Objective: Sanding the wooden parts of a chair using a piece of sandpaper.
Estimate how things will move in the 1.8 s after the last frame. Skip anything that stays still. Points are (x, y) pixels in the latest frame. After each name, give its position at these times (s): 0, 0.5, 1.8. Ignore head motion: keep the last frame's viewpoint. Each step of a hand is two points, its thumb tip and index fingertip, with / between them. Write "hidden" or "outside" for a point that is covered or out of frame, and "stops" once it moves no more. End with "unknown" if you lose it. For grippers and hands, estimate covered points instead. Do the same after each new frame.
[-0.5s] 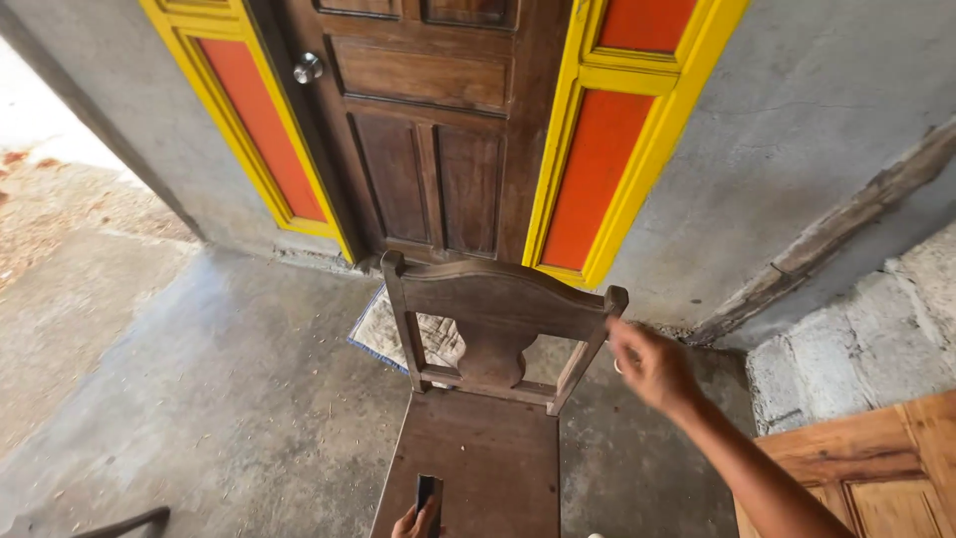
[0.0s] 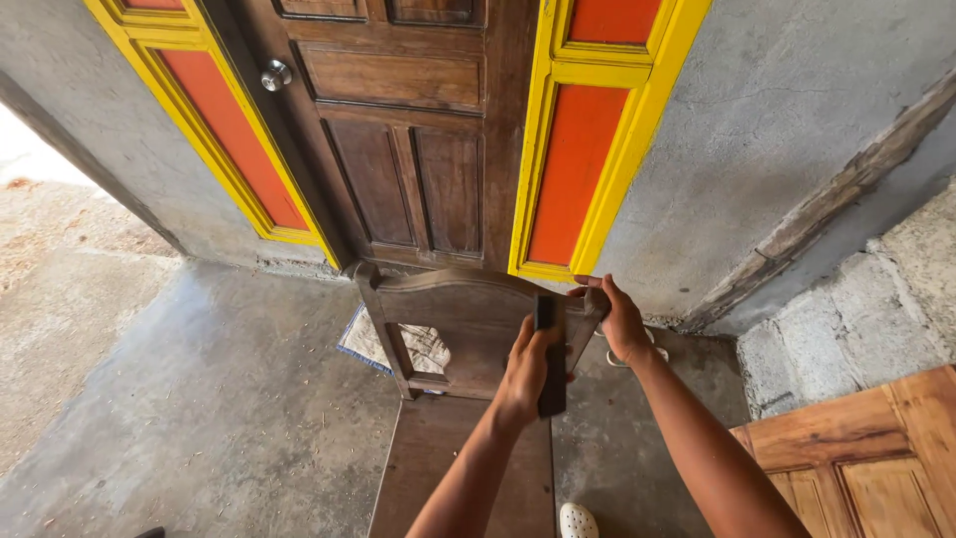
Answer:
folded black sandpaper: (550, 354) (583, 334) (586, 330)
left hand: (550, 335)/(553, 319) (602, 317)/(601, 319) (558, 314)/(598, 309)
right hand: (606, 278)/(576, 281) (588, 297)/(577, 290) (602, 301)/(580, 294)

